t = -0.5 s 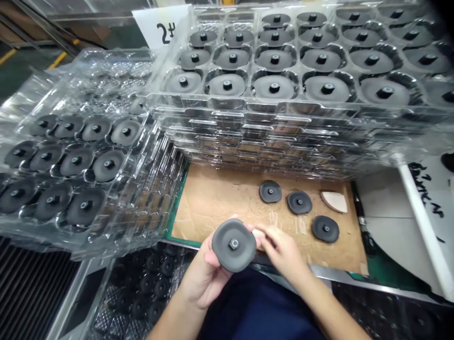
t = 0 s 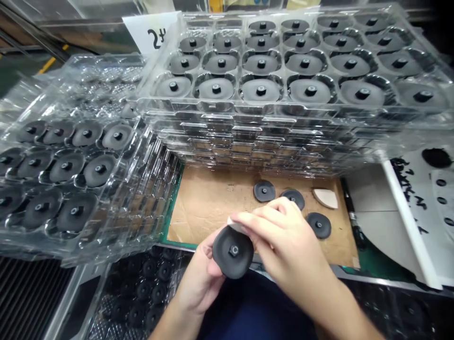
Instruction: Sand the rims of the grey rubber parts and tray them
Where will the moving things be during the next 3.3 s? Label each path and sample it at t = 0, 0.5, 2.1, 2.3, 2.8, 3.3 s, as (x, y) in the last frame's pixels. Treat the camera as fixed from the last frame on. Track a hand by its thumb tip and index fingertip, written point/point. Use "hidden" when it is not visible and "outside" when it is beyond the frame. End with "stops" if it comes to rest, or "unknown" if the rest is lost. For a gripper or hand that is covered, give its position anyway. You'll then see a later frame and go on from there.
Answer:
grey rubber part: (233, 251) (231, 241) (231, 269) (224, 254) (219, 245) (237, 259)
beige wedge sanding pad: (238, 226) (227, 216) (206, 248) (238, 211) (250, 224) (227, 221)
left hand: (224, 261)/(239, 228) (216, 250)/(234, 219) (220, 260)/(241, 231) (202, 263)/(233, 226) (201, 249)/(222, 216) (252, 289)/(209, 218)
right hand: (236, 232)/(220, 227) (241, 222)/(224, 216) (235, 236)/(212, 245) (235, 210)/(226, 208) (252, 223)/(243, 223) (248, 263)/(241, 252)

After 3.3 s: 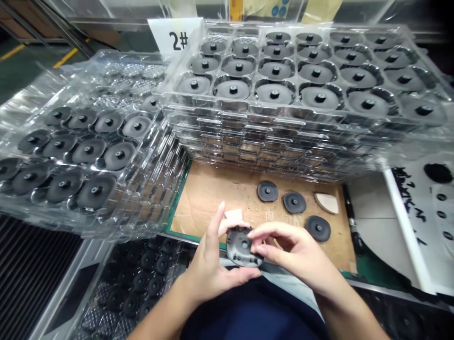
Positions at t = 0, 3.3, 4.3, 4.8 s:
grey rubber part: (243, 246) hidden (126, 100) (126, 100)
grey rubber part: hidden hidden (198, 202) (211, 197)
beige wedge sanding pad: (233, 217) (233, 217) (229, 218) (225, 205)

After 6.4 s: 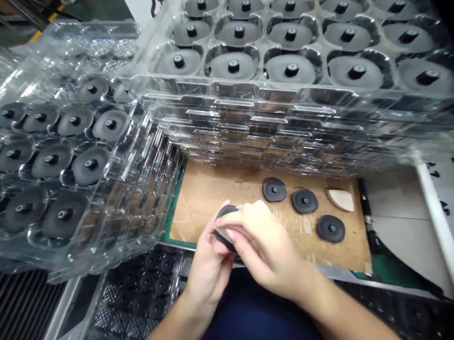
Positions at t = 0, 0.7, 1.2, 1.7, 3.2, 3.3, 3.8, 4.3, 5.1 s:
grey rubber part: (227, 227) (234, 233) (251, 244) (248, 250) (236, 237) (237, 233) (220, 219) (232, 233) (242, 229)
beige wedge sanding pad: (224, 233) (240, 258) (259, 223) (242, 209) (266, 242) (244, 267) (257, 248) (229, 242) (237, 240)
left hand: (232, 234)/(226, 205) (238, 241)/(235, 214) (242, 248)/(246, 216) (232, 251)/(250, 223) (241, 244)/(232, 212) (235, 234)/(229, 207) (212, 227)/(217, 201) (228, 261)/(225, 211) (240, 251)/(234, 206)
right hand: (232, 240)/(217, 240) (244, 251)/(224, 243) (278, 241)/(252, 233) (255, 215)/(236, 211) (269, 260)/(248, 248) (261, 261)/(240, 251) (262, 242)/(255, 236) (247, 257)/(224, 246) (257, 260)/(236, 251)

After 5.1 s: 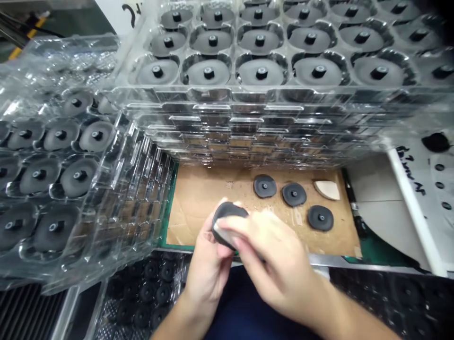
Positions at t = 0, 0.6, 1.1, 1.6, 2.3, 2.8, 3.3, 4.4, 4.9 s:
grey rubber part: (231, 224) (235, 236) (233, 239) (228, 244) (248, 275) (234, 240) (234, 233) (273, 257) (268, 255)
beige wedge sanding pad: (226, 233) (231, 247) (271, 280) (243, 281) (248, 243) (256, 234) (231, 249) hidden (276, 231)
left hand: (228, 243)/(223, 203) (237, 246)/(232, 209) (223, 243)/(231, 217) (237, 253)/(233, 219) (244, 292)/(257, 248) (220, 255)/(237, 221) (233, 236)/(235, 217) (258, 243)/(283, 238) (270, 257)/(268, 231)
right hand: (244, 250)/(224, 243) (261, 259)/(238, 250) (273, 274)/(261, 278) (240, 268)/(220, 263) (252, 250)/(228, 250) (254, 235)/(244, 229) (239, 248)/(219, 239) (265, 234)/(254, 230) (288, 234)/(256, 230)

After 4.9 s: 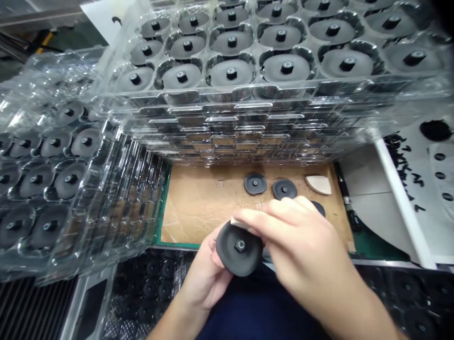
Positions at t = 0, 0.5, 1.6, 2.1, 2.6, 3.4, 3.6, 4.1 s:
grey rubber part: (239, 247) (222, 240) (208, 242) (211, 246) (215, 241) (222, 233) (221, 226) (220, 237)
beige wedge sanding pad: (240, 224) (204, 220) (227, 258) (246, 214) (200, 227) (267, 228) (203, 240) (242, 244)
left hand: (236, 249)/(245, 225) (221, 242)/(220, 214) (212, 258)/(206, 215) (193, 247)/(215, 220) unknown
right hand: (249, 226)/(224, 224) (228, 221)/(201, 223) (230, 260)/(211, 253) (249, 213)/(239, 208) (239, 234)/(213, 235) (261, 229)/(253, 219) (232, 251)/(212, 234) (246, 244)/(228, 241)

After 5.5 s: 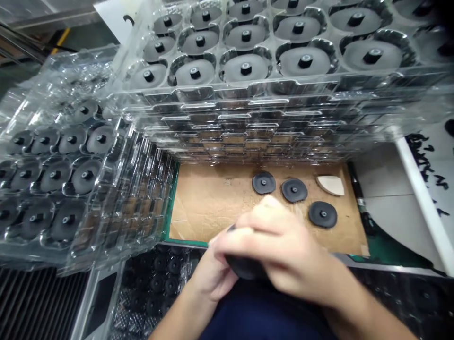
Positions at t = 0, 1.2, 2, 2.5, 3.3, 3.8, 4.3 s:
grey rubber part: (245, 257) (238, 236) (241, 250) (237, 263) (217, 235) (226, 238) hidden
beige wedge sanding pad: hidden (253, 256) (284, 219) (260, 232) (211, 260) (243, 236) (200, 247)
left hand: (251, 240)/(255, 225) (238, 247)/(238, 212) (233, 258)/(243, 222) (233, 249)/(237, 237) (221, 241)/(218, 217) (228, 255)/(221, 217) unknown
right hand: (251, 236)/(223, 245) (260, 251)/(242, 245) (283, 219)/(274, 208) (235, 247)/(212, 258) (213, 254)/(197, 246) (249, 239)/(232, 233) (232, 239)/(207, 247)

